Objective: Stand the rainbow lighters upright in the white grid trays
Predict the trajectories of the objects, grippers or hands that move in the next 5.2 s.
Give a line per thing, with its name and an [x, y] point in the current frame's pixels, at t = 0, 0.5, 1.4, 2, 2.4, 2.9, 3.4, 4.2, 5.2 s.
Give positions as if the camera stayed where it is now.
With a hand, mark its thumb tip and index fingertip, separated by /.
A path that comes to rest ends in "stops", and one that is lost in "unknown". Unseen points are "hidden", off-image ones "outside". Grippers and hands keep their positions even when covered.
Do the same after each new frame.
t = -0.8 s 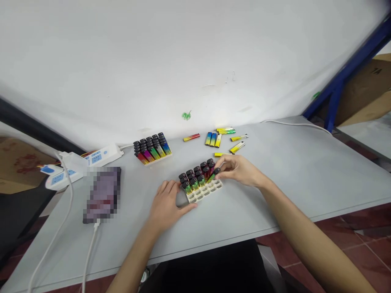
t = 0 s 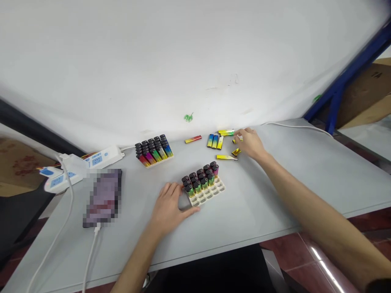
green-yellow lighter: [229, 133] [229, 134] [232, 154] [237, 158] [239, 159] [236, 160] [227, 164] [218, 176] [217, 176]
right hand: [236, 137]/[234, 136] [236, 137]/[234, 133] [234, 142]/[228, 148] [232, 148]/[235, 166] [232, 149]/[238, 166] [231, 150]/[232, 165] [225, 160]/[224, 162] [224, 179]/[221, 177] [230, 134]/[225, 131]

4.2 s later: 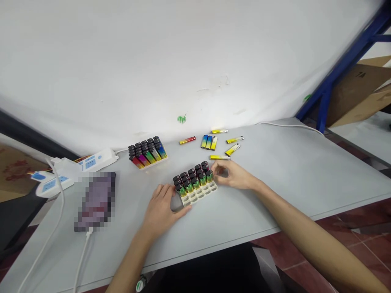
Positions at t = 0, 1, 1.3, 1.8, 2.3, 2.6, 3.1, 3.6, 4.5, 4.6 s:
yellow-white lighter: [219, 131] [218, 131] [225, 137] [230, 140] [231, 160] [233, 159] [235, 161] [235, 161] [188, 196] [187, 196]
right hand: [216, 179]/[213, 177] [224, 134]/[219, 132] [228, 139]/[226, 137] [230, 134]/[227, 131] [230, 150]/[224, 156] [232, 149]/[232, 165] [234, 150]/[237, 169] [233, 151]/[235, 168] [188, 202]/[185, 195] [188, 201]/[185, 196]

